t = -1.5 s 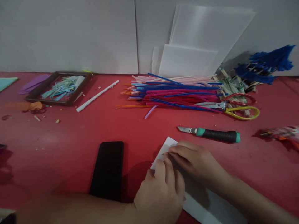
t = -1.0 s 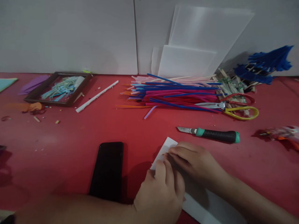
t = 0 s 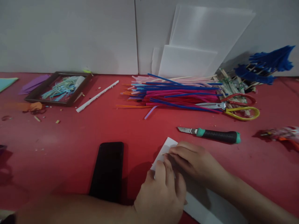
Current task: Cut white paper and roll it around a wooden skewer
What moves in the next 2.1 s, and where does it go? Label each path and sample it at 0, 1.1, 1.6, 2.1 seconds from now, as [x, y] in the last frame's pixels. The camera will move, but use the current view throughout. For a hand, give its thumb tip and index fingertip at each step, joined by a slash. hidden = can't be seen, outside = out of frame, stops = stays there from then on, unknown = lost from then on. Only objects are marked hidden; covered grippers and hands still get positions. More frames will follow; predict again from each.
black and green utility knife: [209, 134] [208, 134] [207, 145] [193, 145]
left hand: [178, 183]/[175, 170] [184, 187]/[174, 170] [176, 186]/[175, 170] [178, 186]/[175, 170]
right hand: [173, 152]/[169, 158] [200, 135]/[199, 128] [199, 145]/[185, 136] [193, 147]/[171, 148]

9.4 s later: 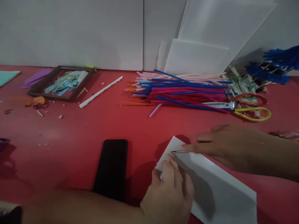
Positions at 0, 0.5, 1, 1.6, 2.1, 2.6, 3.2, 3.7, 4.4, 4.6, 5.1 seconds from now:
black and green utility knife: hidden [203, 147] [215, 131] [214, 132] [216, 134] stops
white foam board: [206, 184] [206, 184] [206, 184] [206, 184] [206, 184] [201, 179] [201, 174] stops
short wooden skewer piece: [170, 153] [170, 153] [170, 153] hidden hidden hidden [181, 173] [188, 162] [184, 160] [180, 161] [180, 163]
left hand: [180, 181]/[180, 170] [180, 182]/[181, 170] [190, 197]/[181, 165] [189, 211]/[180, 170] [178, 183]/[176, 172] [165, 173]/[172, 171] [160, 154]/[164, 139] [158, 163]/[164, 137] [169, 189]/[176, 173] [171, 186]/[176, 174] [173, 189]/[177, 177]

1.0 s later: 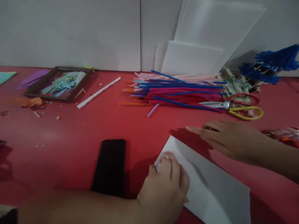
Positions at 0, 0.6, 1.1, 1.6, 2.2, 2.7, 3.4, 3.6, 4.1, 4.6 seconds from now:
white foam board: [203, 182] [203, 182] [203, 182] [198, 177] [198, 172] stops
short wooden skewer piece: [168, 152] hidden hidden hidden [178, 171] [185, 161] [181, 158] [178, 160] [177, 161] hidden
left hand: [188, 195]/[178, 164] [187, 209]/[177, 168] [175, 181]/[173, 171] [163, 172]/[170, 170] [158, 153]/[162, 138] [156, 162]/[162, 137] [167, 188]/[174, 172] [169, 185]/[174, 173] [170, 187]/[175, 176] [171, 189]/[177, 171]
right hand: [206, 135]/[187, 130] [206, 137]/[189, 127] [203, 140]/[191, 131] [179, 179]/[174, 150] [172, 178]/[178, 161] [188, 161]/[183, 163] [185, 155]/[185, 161] [182, 156]/[183, 162] [192, 156]/[175, 161] [191, 147]/[180, 145]

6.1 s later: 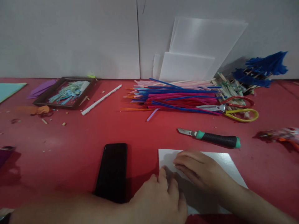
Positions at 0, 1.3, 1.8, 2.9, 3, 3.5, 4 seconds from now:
left hand: [179, 201]/[178, 188] [174, 192]/[175, 184] [176, 190]/[174, 183] [179, 191]/[176, 184] [179, 192]/[178, 184] [178, 191]/[179, 181] [176, 188]/[178, 180]
right hand: [181, 161]/[175, 167] [177, 167]/[174, 173] [177, 168]/[176, 178] [179, 164]/[178, 173] [177, 165]/[178, 175] [180, 162]/[179, 172] [179, 162]/[178, 172]

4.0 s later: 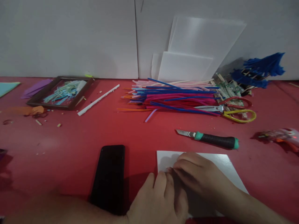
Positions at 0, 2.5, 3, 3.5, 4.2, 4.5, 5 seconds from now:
right hand: [178, 165]/[177, 174] [177, 166]/[176, 177] [177, 169]/[178, 181] [177, 172]/[178, 183] [177, 169]/[177, 180] [179, 170]/[177, 180] [181, 169]/[176, 178]

